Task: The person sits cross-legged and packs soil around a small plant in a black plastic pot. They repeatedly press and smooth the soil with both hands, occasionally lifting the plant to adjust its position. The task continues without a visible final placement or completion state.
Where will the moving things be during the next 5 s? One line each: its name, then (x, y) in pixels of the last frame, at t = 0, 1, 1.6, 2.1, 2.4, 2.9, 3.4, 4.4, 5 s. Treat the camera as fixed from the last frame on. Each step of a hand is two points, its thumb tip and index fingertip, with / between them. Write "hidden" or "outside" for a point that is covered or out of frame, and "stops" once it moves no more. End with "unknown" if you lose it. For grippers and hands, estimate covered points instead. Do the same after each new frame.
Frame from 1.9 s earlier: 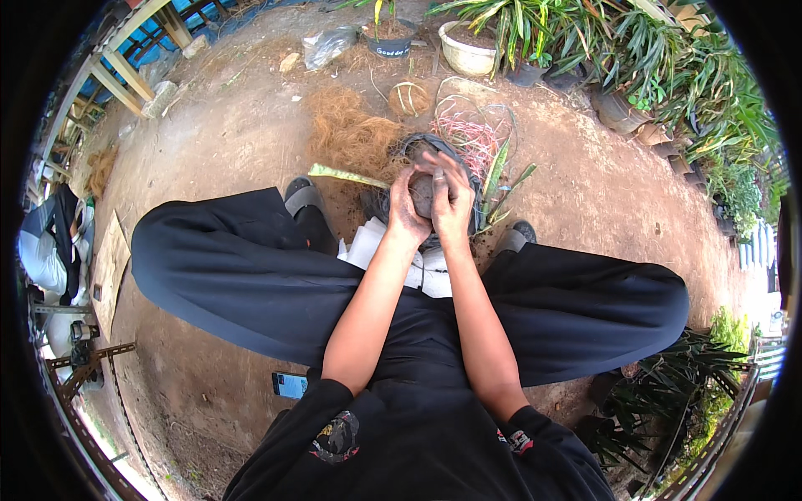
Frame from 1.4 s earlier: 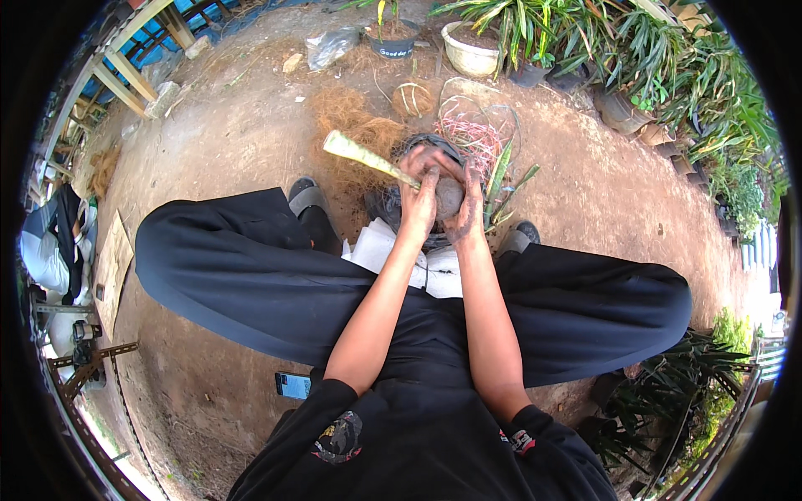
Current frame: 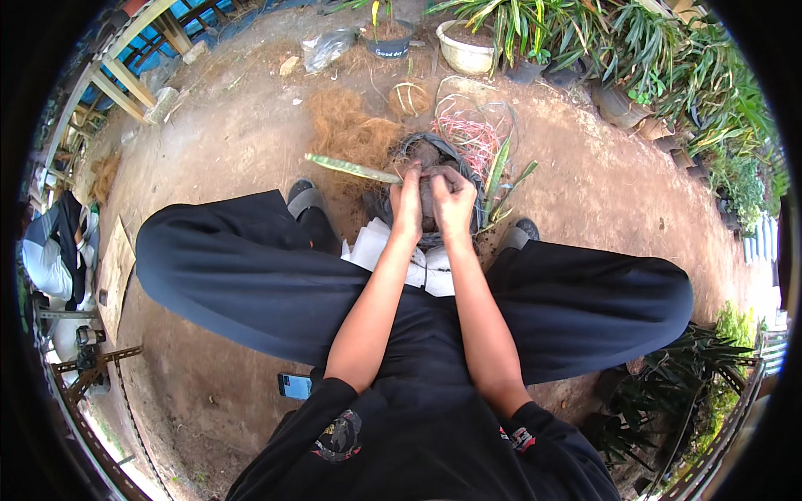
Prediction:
left hand: (414, 168)/(422, 162) (432, 170)/(435, 159) (401, 168)/(427, 162) (428, 169)/(442, 173) (417, 164)/(418, 152) (409, 167)/(430, 162) (421, 171)/(415, 151) (399, 164)/(420, 161) (399, 162)/(418, 161)
right hand: (431, 178)/(427, 175) (453, 160)/(430, 162) (417, 178)/(418, 157) (458, 157)/(456, 144) (451, 161)/(430, 165) (435, 168)/(425, 163) (449, 165)/(430, 169) (416, 189)/(410, 176) (426, 175)/(414, 165)

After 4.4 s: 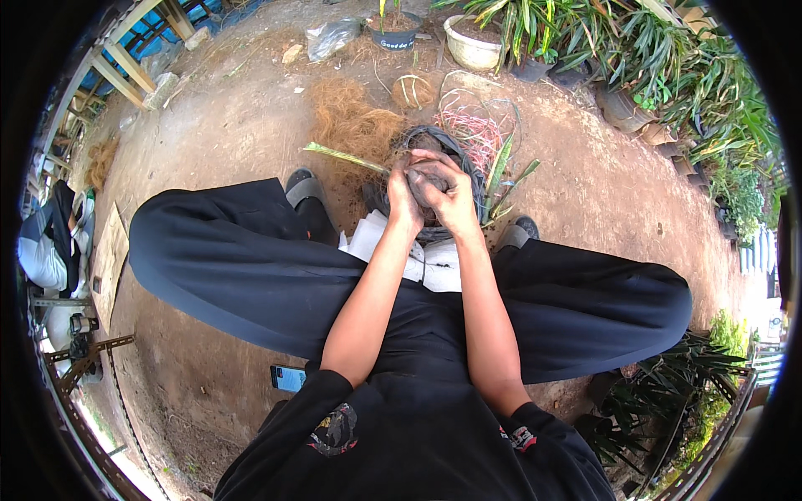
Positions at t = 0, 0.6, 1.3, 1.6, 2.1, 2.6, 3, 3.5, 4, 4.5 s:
snake plant cutting with soil ball: (424, 183) (421, 179) (432, 174) (436, 179) (439, 183) (436, 182) (443, 188) (437, 191) (432, 188) (439, 192)
left hand: (402, 156)/(423, 155) (402, 154)/(421, 154) (441, 165)/(432, 151) (438, 162)/(432, 150) (432, 155)/(439, 148) (425, 159)/(439, 155) (443, 168)/(447, 164) (423, 163)/(414, 147) (418, 163)/(437, 161) (426, 165)/(420, 147)
right hand: (419, 182)/(413, 169) (429, 168)/(418, 158) (458, 151)/(449, 137) (454, 156)/(447, 142) (468, 152)/(451, 154) (459, 152)/(455, 138) (469, 149)/(452, 143) (445, 163)/(433, 167) (451, 157)/(443, 148) (447, 159)/(431, 152)

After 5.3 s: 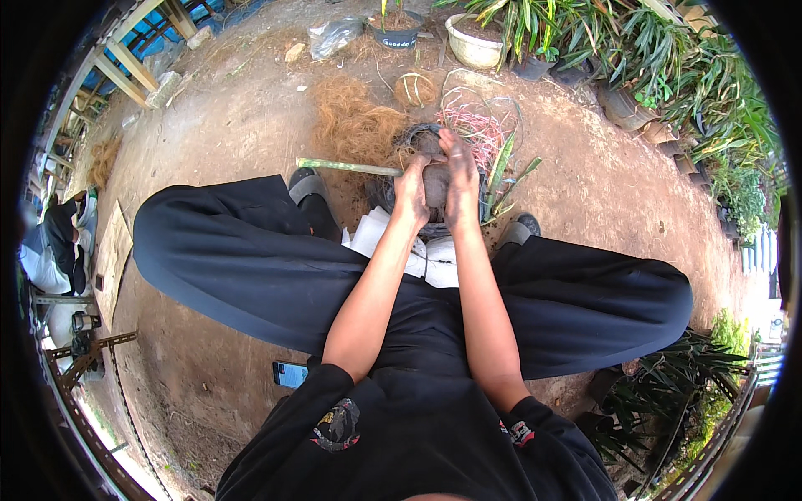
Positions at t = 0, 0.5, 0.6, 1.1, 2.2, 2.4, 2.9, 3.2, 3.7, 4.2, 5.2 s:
snake plant cutting with soil ball: (434, 184) (430, 191) (429, 186) (409, 171) (413, 162) (419, 164) (424, 167) (432, 172) (438, 177) (437, 175) (432, 169)
left hand: (422, 154)/(439, 156) (412, 157)/(412, 144) (413, 153)/(418, 145) (392, 144)/(406, 144) (388, 140)/(404, 139) (397, 139)/(412, 142) (408, 137)/(424, 144) (445, 155)/(431, 149) (446, 161)/(438, 153) (434, 155)/(431, 152) (431, 150)/(430, 145)
right hand: (462, 146)/(448, 133) (431, 163)/(422, 167) (435, 160)/(425, 162) (460, 153)/(454, 150) (453, 161)/(456, 156) (472, 148)/(470, 144) (439, 155)/(443, 148) (447, 157)/(453, 146) (457, 148)/(450, 154) (477, 150)/(467, 151) (421, 173)/(435, 145)

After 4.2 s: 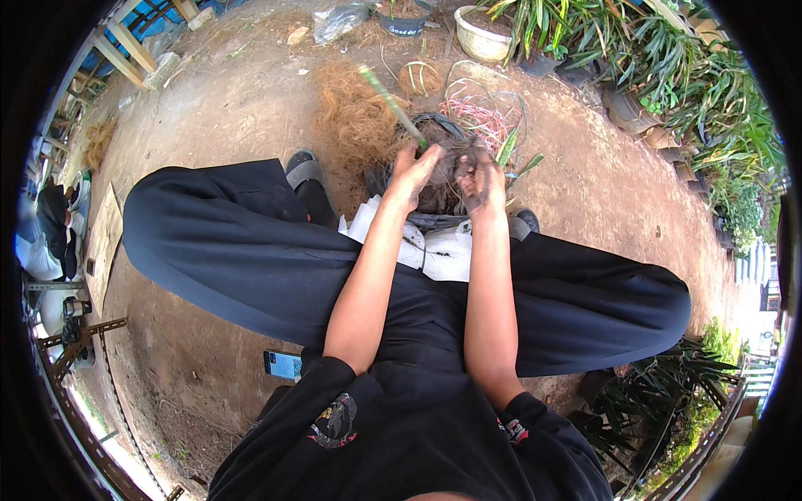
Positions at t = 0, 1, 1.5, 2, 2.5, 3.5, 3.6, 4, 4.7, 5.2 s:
snake plant cutting with soil ball: (440, 165) (436, 159) (430, 160) (427, 163) (426, 163) (455, 167) (460, 168) (471, 174) (420, 169) (439, 184)
left hand: (438, 145)/(434, 141) (436, 140)/(435, 135) (425, 143)/(424, 135) (421, 137)/(423, 135) (418, 136)/(423, 135) (449, 146)/(448, 134) (450, 145)/(449, 138) (468, 144)/(467, 134) (406, 136)/(427, 140) (426, 145)/(425, 138)
right hand: (482, 142)/(472, 143) (425, 163)/(440, 135) (420, 166)/(430, 135) (429, 157)/(430, 133) (436, 147)/(433, 130) (476, 146)/(462, 142) (489, 148)/(463, 142) (512, 149)/(480, 136) (439, 140)/(427, 141) (462, 151)/(432, 149)

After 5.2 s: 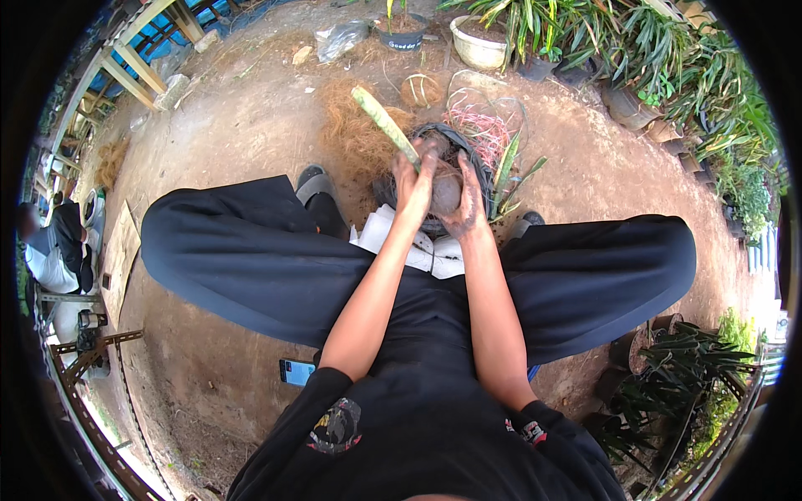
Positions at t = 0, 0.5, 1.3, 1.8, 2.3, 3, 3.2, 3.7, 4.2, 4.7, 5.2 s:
left hand: (428, 153)/(428, 146) (422, 142)/(441, 146) (439, 155)/(425, 128) (428, 153)/(435, 156) (436, 154)/(433, 143) (433, 150)/(443, 152) (436, 159)/(443, 155) (443, 158)/(442, 154) (443, 161)/(434, 154) (445, 155)/(450, 160) (449, 157)/(449, 155)
right hand: (463, 156)/(435, 156) (459, 150)/(445, 151) (457, 153)/(443, 155) (457, 149)/(443, 144) (470, 145)/(445, 139) (461, 148)/(454, 139) (452, 153)/(449, 151) (464, 149)/(458, 138) (455, 150)/(438, 158) (471, 153)/(462, 146) (467, 148)/(452, 148)

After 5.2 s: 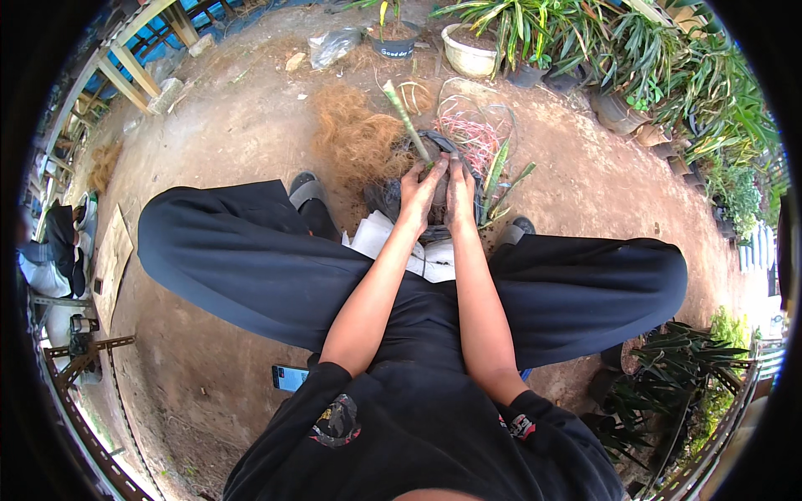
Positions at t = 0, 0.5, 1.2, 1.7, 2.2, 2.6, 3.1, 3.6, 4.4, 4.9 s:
left hand: (439, 163)/(440, 162) (444, 169)/(443, 162) (431, 158)/(416, 152) (391, 156)/(428, 157) (427, 163)/(429, 160) (428, 159)/(429, 157) (432, 162)/(429, 156) (430, 159)/(428, 153) (424, 162)/(431, 157) (424, 160)/(434, 161)
right hand: (457, 154)/(443, 154) (462, 158)/(440, 160) (445, 156)/(425, 158) (447, 158)/(437, 154) (447, 160)/(438, 153) (445, 158)/(441, 150) (445, 158)/(437, 150) (447, 154)/(437, 145) (447, 157)/(444, 149) (456, 154)/(447, 143)

